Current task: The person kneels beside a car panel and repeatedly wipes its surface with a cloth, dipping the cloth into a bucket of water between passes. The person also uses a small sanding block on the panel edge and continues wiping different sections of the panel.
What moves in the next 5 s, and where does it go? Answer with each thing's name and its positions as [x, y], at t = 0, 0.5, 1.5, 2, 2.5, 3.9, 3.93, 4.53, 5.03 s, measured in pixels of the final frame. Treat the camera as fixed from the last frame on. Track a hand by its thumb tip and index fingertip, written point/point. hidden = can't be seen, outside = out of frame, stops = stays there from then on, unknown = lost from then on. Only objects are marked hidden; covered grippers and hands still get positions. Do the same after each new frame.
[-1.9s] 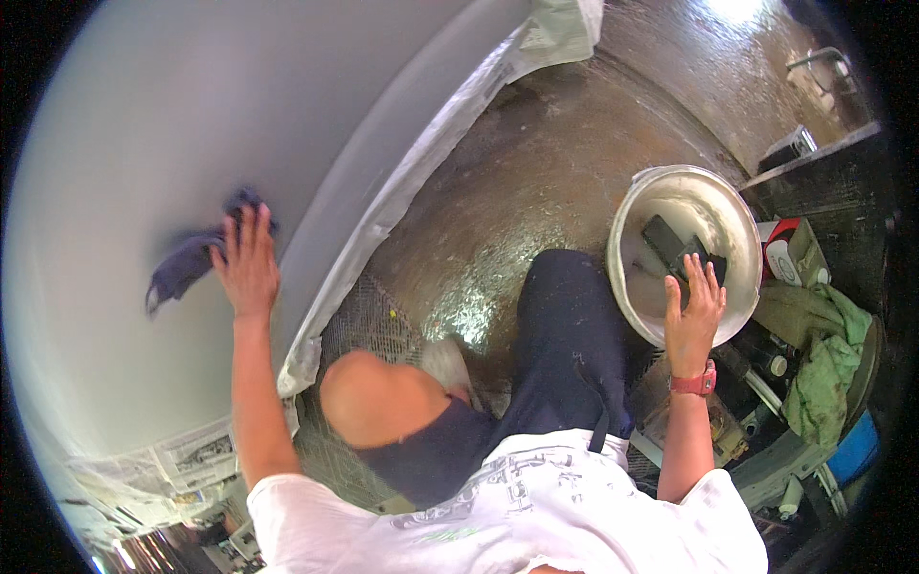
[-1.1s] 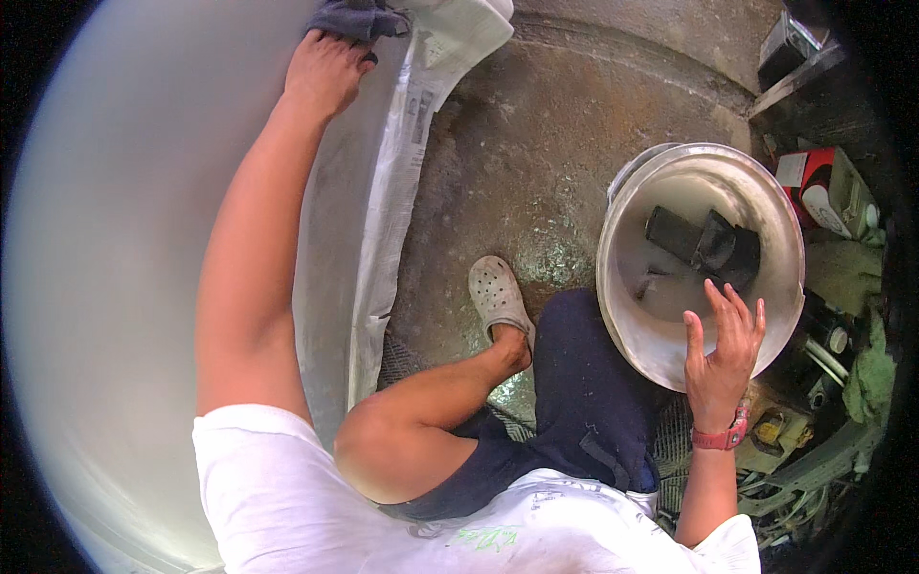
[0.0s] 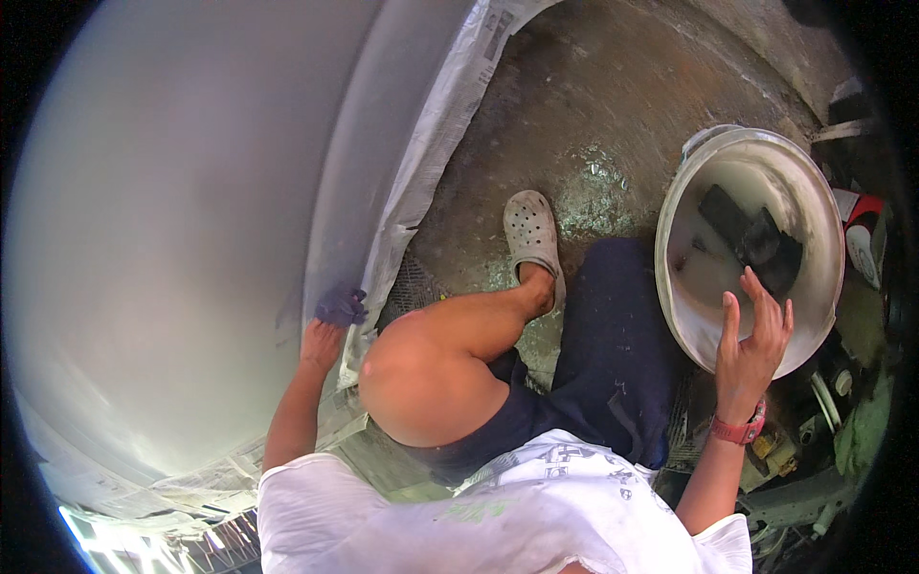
dark blue cloth: [340, 306] [401, 48] [341, 267] [341, 294] [381, 238] [307, 405] [318, 399] [320, 394] [240, 428]
left hand: [337, 329]/[340, 321] [415, 106]/[415, 94] [362, 273]/[341, 259] [334, 296]/[361, 291] [361, 260]/[366, 220] [287, 393]/[295, 406] [298, 392]/[309, 399] [312, 393]/[327, 396] [229, 414]/[229, 430]
right hand: [734, 298]/[749, 269] [741, 291]/[754, 266] [739, 275]/[749, 257] [751, 255]/[763, 243] [769, 242]/[778, 241] [795, 210]/[806, 216] [792, 208]/[803, 214] [778, 212]/[785, 212] [776, 214]/[789, 215]

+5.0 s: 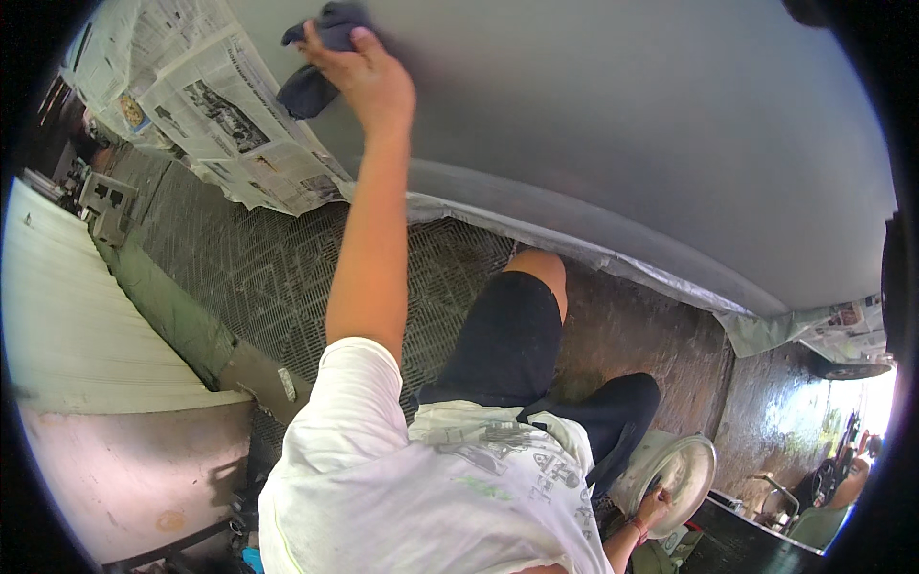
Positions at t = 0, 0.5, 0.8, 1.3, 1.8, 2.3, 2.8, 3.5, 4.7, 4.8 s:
dark blue cloth: [323, 55] [399, 106] outside [781, 224] [608, 232] [611, 369] [605, 430] [108, 321] [285, 267] [307, 310]
white plastic bucket: [669, 482] [669, 482] [669, 482] [669, 482] [669, 482] [647, 483] [667, 477] [662, 485] [446, 546] [447, 547]
left hand: [364, 34]/[307, 29] [437, 107]/[405, 77] outside [753, 225]/[766, 227] [578, 232]/[607, 231] [604, 354]/[621, 360] [592, 414]/[611, 413] [119, 309]/[130, 284] [292, 263]/[313, 244] [314, 309]/[342, 288]
right hand: [659, 485]/[657, 492] [656, 486]/[653, 490] [651, 482]/[651, 484] [646, 479]/[648, 482] [651, 476]/[652, 478] [671, 539]/[653, 526] [705, 486]/[708, 491] [653, 487]/[649, 494] [422, 553]/[414, 558] [415, 543]/[421, 550]

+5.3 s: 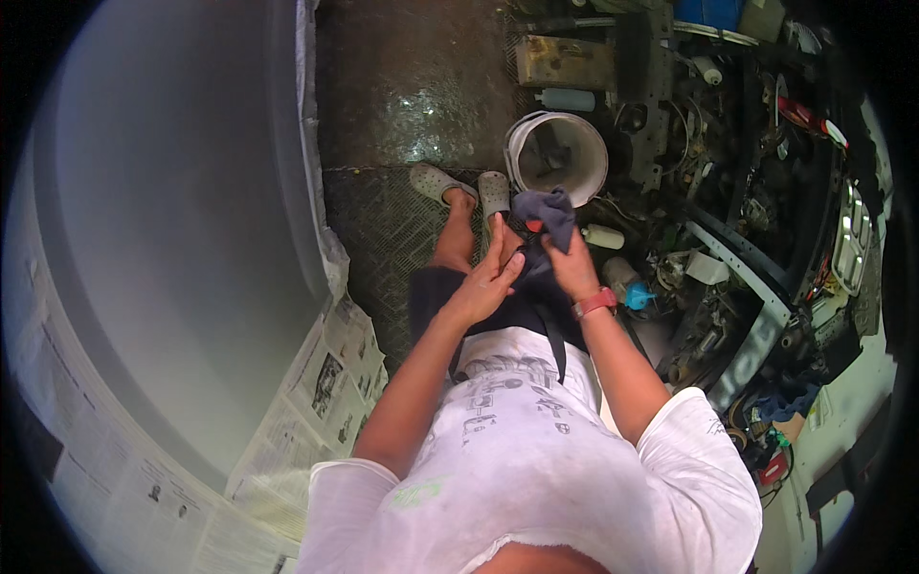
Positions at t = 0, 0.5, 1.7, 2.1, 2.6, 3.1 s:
dark blue cloth: [543, 220] [597, 204] hidden hidden hidden hidden
left hand: [514, 257]/[492, 217] [374, 364]/[369, 360] [439, 373]/[438, 361] [440, 382]/[445, 364] [452, 435]/[457, 419] [445, 481]/[453, 467]
right hand: [540, 240]/[554, 210] [608, 222]/[617, 190] [511, 198]/[513, 163] [387, 220]/[382, 182] [360, 418]/[356, 397] [413, 509]/[411, 502]

